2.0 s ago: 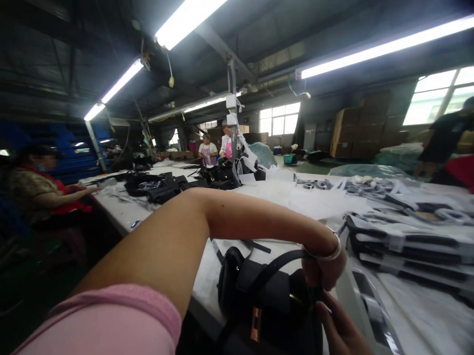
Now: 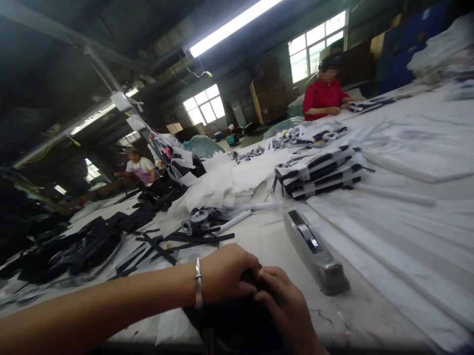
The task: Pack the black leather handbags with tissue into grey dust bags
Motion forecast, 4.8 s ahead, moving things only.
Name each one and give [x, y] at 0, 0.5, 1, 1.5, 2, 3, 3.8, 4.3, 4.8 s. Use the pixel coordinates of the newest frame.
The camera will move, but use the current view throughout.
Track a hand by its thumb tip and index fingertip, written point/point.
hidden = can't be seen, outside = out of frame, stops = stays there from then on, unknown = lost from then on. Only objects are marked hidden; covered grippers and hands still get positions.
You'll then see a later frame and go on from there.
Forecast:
black leather handbag: [233, 320] [237, 315] [237, 314] [239, 316] [240, 306] [241, 325] [246, 319] [242, 319] [237, 324]
black leather strap: hidden hidden hidden hidden [292, 302] [259, 297] [258, 286] [254, 287] [253, 290]
left hand: [255, 295]/[259, 283] [251, 277]/[250, 275] [266, 311]/[266, 286] [257, 308]/[260, 295] [247, 304]/[250, 291] [265, 292]/[246, 297] [260, 300]/[267, 290] [261, 298]/[267, 291] [261, 298]/[265, 288]
right hand: [258, 290]/[255, 277] [263, 291]/[260, 279] [269, 300]/[266, 291] [268, 295]/[270, 298] [320, 302]/[320, 312] [265, 302]/[263, 297] [265, 292]/[267, 290] [263, 294]/[264, 290] [260, 300]/[261, 291]

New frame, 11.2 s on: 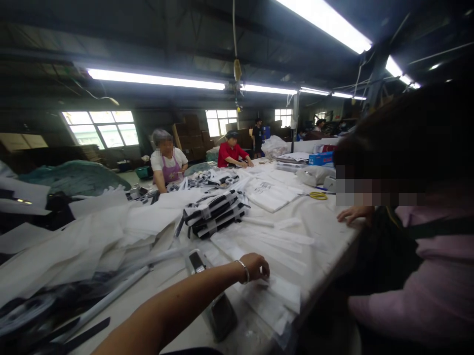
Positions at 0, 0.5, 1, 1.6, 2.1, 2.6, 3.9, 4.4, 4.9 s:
translucent white tissue sleeve: hidden [273, 246] [172, 208] outside hidden hidden hidden hidden hidden
left hand: [270, 277]/[268, 274] [261, 242]/[260, 240] [166, 195]/[171, 196] outside unknown

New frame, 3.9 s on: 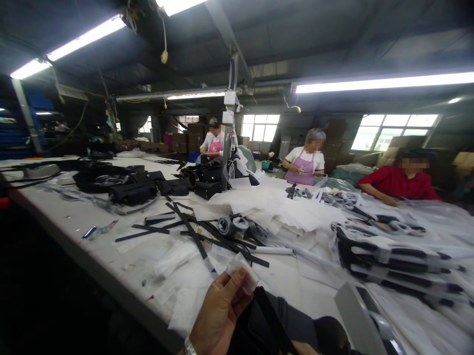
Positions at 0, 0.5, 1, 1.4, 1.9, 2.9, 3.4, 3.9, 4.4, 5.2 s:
black leather strap: hidden hidden hidden [339, 269] [348, 246] [349, 225] [324, 202] [284, 226] [308, 258] [314, 278]
translucent white tissue sleeve: [241, 270] [244, 271] [235, 242] [239, 208] [262, 200] [298, 237] [270, 221] [255, 232] [337, 257] [371, 300]
left hand: [245, 271]/[243, 271] [251, 272]/[252, 271] [249, 252]/[245, 247] [279, 232]/[278, 225] [321, 231]/[317, 228] [237, 225]/[245, 226] [245, 220]/[270, 239] [292, 222]/[277, 239] [352, 266]/[320, 273] [377, 294]/[349, 293]

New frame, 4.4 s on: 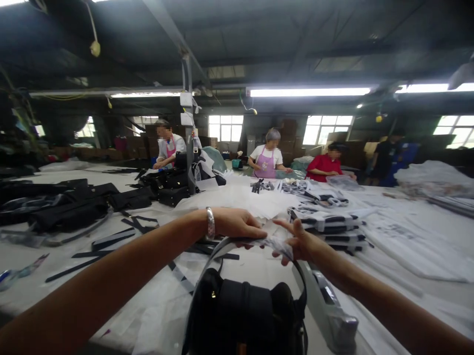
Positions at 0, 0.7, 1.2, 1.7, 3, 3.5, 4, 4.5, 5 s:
black leather handbag: [246, 318] [246, 318] [246, 318] [246, 318] [226, 305] [204, 300] [197, 310] [215, 319] [221, 315]
black leather strap: [256, 242] [261, 256] [247, 255] [216, 221] [252, 237] [238, 267] [223, 270] [224, 259] [226, 259]
translucent white tissue sleeve: [267, 235] [287, 261] [265, 253] [252, 287] stops
left hand: [279, 239]/[261, 251] [300, 255]/[284, 261] [174, 254]/[177, 270] [129, 176]/[142, 182] [210, 270]/[214, 263] [195, 251]/[200, 234] [192, 253]/[206, 241] [216, 251]/[223, 245] [216, 250]/[221, 245]
right hand: [292, 217]/[272, 222] [301, 257]/[290, 258] [320, 258]/[315, 272] unknown

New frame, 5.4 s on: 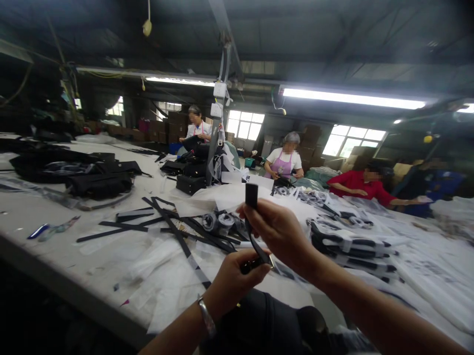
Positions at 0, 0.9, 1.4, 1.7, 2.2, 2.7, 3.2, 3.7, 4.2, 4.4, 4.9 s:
black leather handbag: [267, 327] [269, 327] [267, 326] [259, 325] [258, 320] [248, 321] [240, 320] [244, 326] [243, 330] [235, 330] [212, 322]
black leather strap: [256, 242] [295, 238] [309, 255] [294, 262] [296, 257] [289, 250] [283, 248] [280, 260] [273, 259] [269, 240] [242, 216]
left hand: [268, 267]/[269, 262] [273, 272]/[276, 258] [267, 269]/[271, 257] [270, 275]/[273, 265] [276, 276]/[273, 259] [268, 262]/[262, 260] [257, 260]/[251, 253] [262, 270]/[257, 263] [265, 268]/[256, 256] [259, 270]/[253, 257] [237, 269]/[238, 251]
right hand: [246, 210]/[241, 218] [282, 233]/[280, 240] [315, 246]/[311, 246] [297, 253]/[286, 251] [309, 249]/[302, 248] [278, 246]/[268, 250] [294, 237]/[279, 245] [281, 248]/[271, 254] [259, 261]/[263, 282] [258, 237]/[259, 242] [269, 183]/[257, 180]

